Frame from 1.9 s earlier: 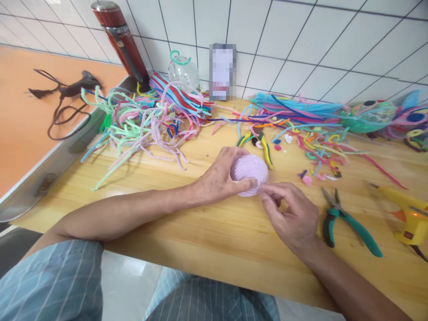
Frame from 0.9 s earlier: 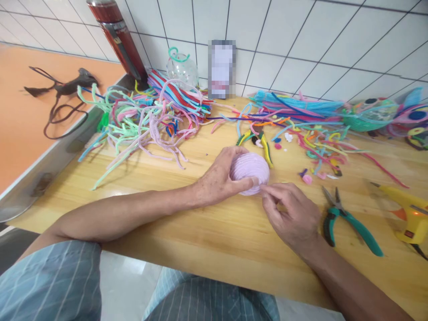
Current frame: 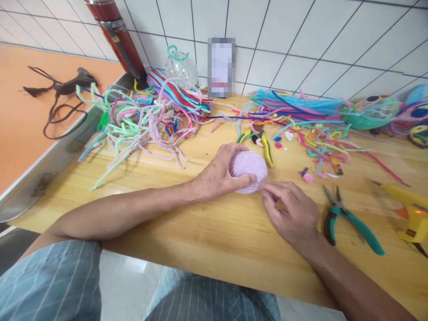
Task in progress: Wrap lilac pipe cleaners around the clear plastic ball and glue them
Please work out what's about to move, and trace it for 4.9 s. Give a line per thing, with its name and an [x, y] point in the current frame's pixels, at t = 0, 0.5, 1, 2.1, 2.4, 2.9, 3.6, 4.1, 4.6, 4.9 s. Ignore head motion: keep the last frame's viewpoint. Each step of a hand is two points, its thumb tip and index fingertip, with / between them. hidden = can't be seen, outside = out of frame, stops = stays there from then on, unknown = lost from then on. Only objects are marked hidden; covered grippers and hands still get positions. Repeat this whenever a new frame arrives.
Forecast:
left hand: [255, 179]/[248, 153] [256, 182]/[250, 153] [258, 180]/[249, 154] [257, 181]/[254, 155] [259, 180]/[252, 153] [260, 182]/[253, 155] [262, 187]/[256, 157] [258, 185]/[256, 157] stops
right hand: [266, 191]/[260, 187] [264, 192]/[259, 190] [267, 191]/[260, 189] [269, 189]/[268, 180] [266, 186]/[285, 165] [257, 190]/[262, 178] [258, 188]/[262, 179] [259, 188]/[265, 177] [266, 188]/[264, 183] [269, 188]/[265, 185]

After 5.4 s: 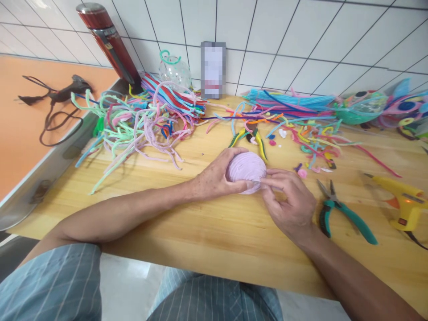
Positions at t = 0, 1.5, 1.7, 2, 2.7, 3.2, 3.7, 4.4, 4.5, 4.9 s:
ball wrapped in lilac pipe cleaners: [246, 173] [245, 169] [241, 163] [240, 161] [243, 165] stops
yellow hot glue gun: [403, 199] hidden [410, 187] [366, 192] [308, 205] [301, 202] stops
left hand: [252, 186]/[248, 153] [250, 180]/[242, 148] [247, 173]/[238, 143] [247, 170]/[235, 142] [250, 172]/[238, 148] [251, 175]/[240, 147] stops

